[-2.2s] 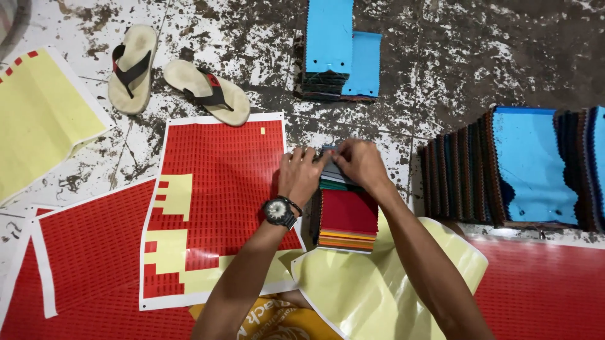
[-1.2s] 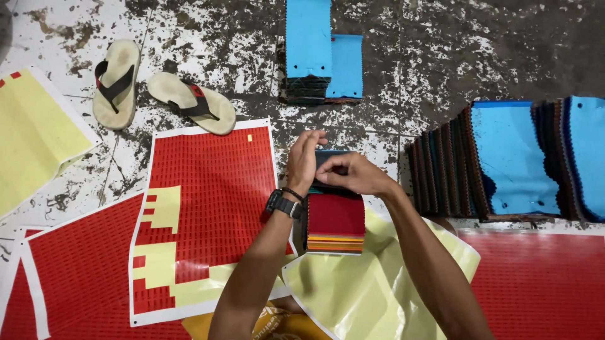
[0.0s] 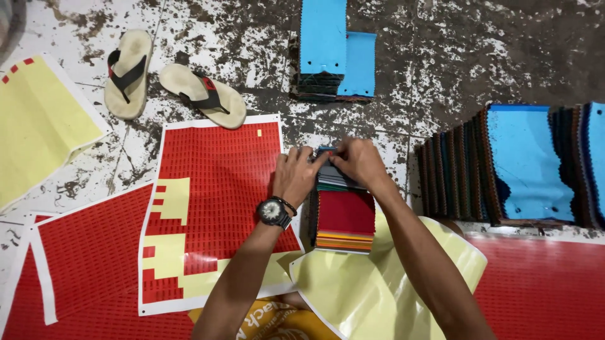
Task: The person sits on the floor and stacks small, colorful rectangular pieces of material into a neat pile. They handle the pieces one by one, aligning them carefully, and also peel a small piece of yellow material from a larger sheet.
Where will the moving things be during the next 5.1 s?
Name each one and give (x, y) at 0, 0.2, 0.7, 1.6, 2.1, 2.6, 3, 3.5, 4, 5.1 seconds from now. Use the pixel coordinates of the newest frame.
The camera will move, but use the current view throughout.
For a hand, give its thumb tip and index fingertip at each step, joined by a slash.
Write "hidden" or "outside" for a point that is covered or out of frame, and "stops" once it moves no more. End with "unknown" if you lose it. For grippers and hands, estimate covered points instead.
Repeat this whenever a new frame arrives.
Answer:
left hand: (310, 163)/(325, 156) (314, 163)/(326, 157) (318, 160)/(328, 157) (322, 184)/(328, 184) (323, 178)/(329, 177) (234, 204)/(249, 192) (199, 279)/(191, 261) (202, 278)/(194, 267) (190, 277)/(185, 270) (193, 275)/(174, 255)
right hand: (334, 166)/(337, 160) (340, 157)/(339, 150) (345, 179)/(343, 174) (352, 195)/(348, 193) (345, 186)/(346, 181) (324, 193)/(322, 186) (206, 273)/(210, 250) (207, 274)/(210, 268) (209, 268)/(215, 247) (211, 264)/(209, 262)

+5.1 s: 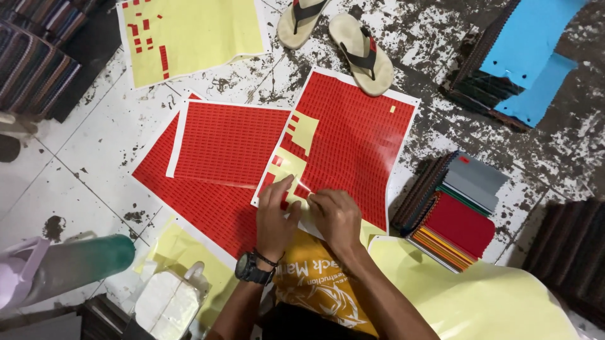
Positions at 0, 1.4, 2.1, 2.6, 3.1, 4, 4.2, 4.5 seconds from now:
red sticker sheet with peeled yellow patches: (339, 157) (343, 159) (341, 158) (344, 157) (348, 165) stops
left hand: (297, 202)/(292, 178) (291, 196)/(282, 168) (266, 184)/(253, 165) (297, 196)/(273, 163) (297, 164)/(298, 149) (504, 170)/(504, 173) (456, 161)/(465, 150) (440, 156)/(447, 148)
right hand: (310, 201)/(311, 199) (303, 200)/(307, 187) (279, 224)/(286, 213) (300, 196)/(304, 193) (312, 220)/(324, 194) (510, 195)/(506, 193) (485, 172)/(495, 159) (476, 170)/(483, 161)

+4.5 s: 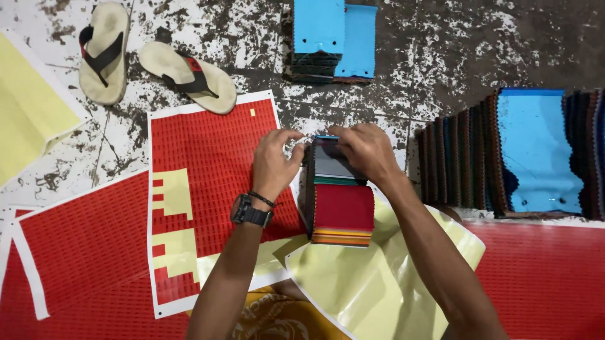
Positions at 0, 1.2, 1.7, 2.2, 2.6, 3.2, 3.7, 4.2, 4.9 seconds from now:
left hand: (300, 148)/(301, 138) (310, 147)/(321, 144) (314, 143)/(317, 145) (319, 163)/(321, 159) (321, 166)/(319, 160) (306, 153)/(314, 149) (310, 151)/(320, 146) (295, 153)/(311, 128) (295, 156)/(311, 140)
right hand: (338, 143)/(336, 134) (342, 151)/(336, 146) (338, 154)/(332, 144) (340, 145)/(335, 132) (329, 148)/(329, 147) (329, 149)/(327, 149) (342, 144)/(340, 132) (343, 174)/(345, 169) (330, 149)/(329, 150)

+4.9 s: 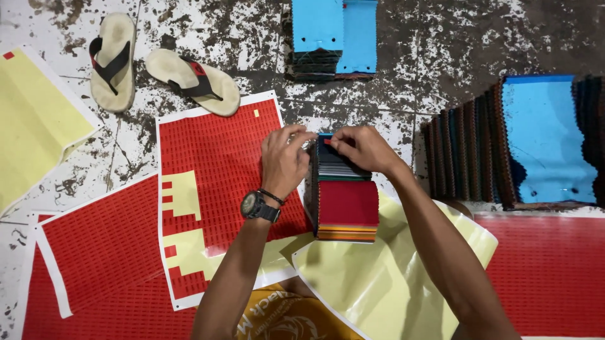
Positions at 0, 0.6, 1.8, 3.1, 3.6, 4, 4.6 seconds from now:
small red sticker: hidden hidden hidden hidden (310, 139) (332, 137) (327, 145)
left hand: (299, 154)/(314, 137) (307, 149)/(323, 145) (303, 144)/(310, 122) (294, 146)/(307, 132) (308, 127)/(313, 118) (321, 115)/(332, 110) (317, 118)/(330, 115)
right hand: (334, 146)/(332, 147) (334, 151)/(333, 146) (338, 147)/(335, 147) (340, 138)/(346, 144) (342, 162)/(341, 158) (339, 148)/(335, 140) (338, 147)/(335, 144)

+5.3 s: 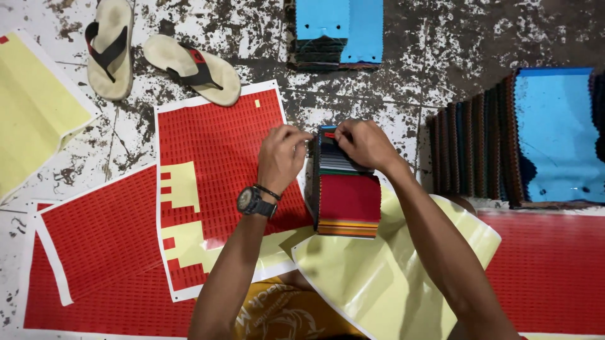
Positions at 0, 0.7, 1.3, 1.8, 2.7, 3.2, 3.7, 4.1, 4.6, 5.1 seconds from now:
small red sticker: hidden hidden (319, 150) (336, 133) (333, 133) (331, 133) hidden hidden hidden hidden
small red sticker: hidden hidden hidden hidden hidden hidden hidden (332, 151) (331, 133) (331, 132)
left hand: (300, 143)/(309, 140) (309, 148)/(322, 137) (326, 114)/(333, 104) (304, 115)/(307, 108) (312, 142)/(328, 136) (303, 145)/(312, 140) (327, 116)/(336, 108) (329, 107)/(336, 99) (307, 133)/(314, 129) (316, 141)/(328, 134)
right hand: (340, 141)/(339, 142) (346, 133)/(348, 132) (336, 147)/(330, 142) (341, 136)/(339, 134) (345, 137)/(345, 122) (345, 128)/(349, 133) (336, 152)/(332, 144) (337, 154)/(334, 152) (337, 140)/(336, 138) (338, 142)/(338, 135)

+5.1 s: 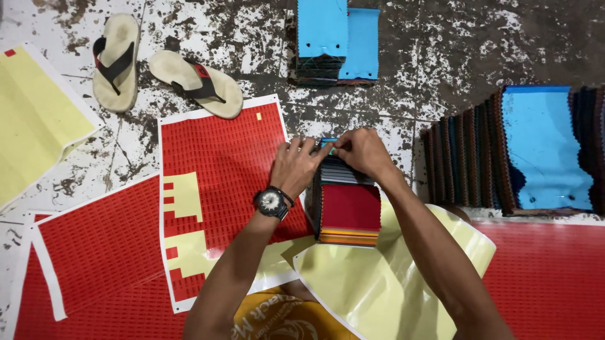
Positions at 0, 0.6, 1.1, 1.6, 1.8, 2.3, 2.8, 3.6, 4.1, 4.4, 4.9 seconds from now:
multicolored fabric swatch book: (349, 192) (348, 192) (347, 192) (347, 192) (347, 193) (345, 191) (345, 192) (348, 218) (351, 190) (344, 183) (349, 183)
left hand: (316, 153)/(328, 147) (305, 154)/(314, 149) (316, 141)/(327, 134) (327, 153)/(331, 154) (328, 157)/(334, 149) (336, 161)/(335, 138) (338, 157)/(339, 141) (336, 198)/(349, 183) (335, 165)/(346, 139) (321, 157)/(328, 122) (341, 161)/(331, 121)
right hand: (337, 154)/(337, 148) (347, 141)/(349, 146) (344, 155)/(347, 151) (353, 186)/(337, 146) (354, 185)/(332, 143) (350, 147)/(342, 122) (365, 228)/(379, 212) (362, 235)/(348, 243) (375, 187)/(362, 186) (383, 153)/(368, 143) (356, 175)/(360, 148)

